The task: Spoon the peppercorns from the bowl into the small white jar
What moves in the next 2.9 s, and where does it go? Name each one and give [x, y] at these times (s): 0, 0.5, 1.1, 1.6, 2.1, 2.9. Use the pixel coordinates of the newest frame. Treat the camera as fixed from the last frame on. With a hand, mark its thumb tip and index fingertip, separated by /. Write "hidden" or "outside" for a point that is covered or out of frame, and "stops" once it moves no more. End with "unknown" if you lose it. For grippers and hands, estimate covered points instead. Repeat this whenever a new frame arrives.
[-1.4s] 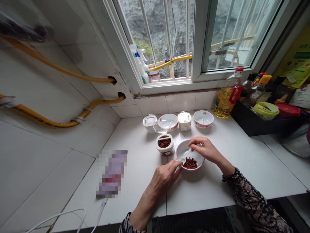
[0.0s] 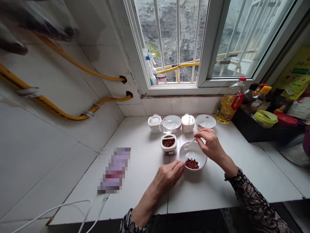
small white plastic spoon: [189, 143] [188, 153] [190, 152] [189, 145] [176, 138] [190, 153]
right hand: [197, 137]/[192, 139] [193, 146]/[190, 149] [197, 144]/[192, 145] [196, 138]/[194, 139] [183, 135]/[179, 138] [193, 146]/[190, 149]

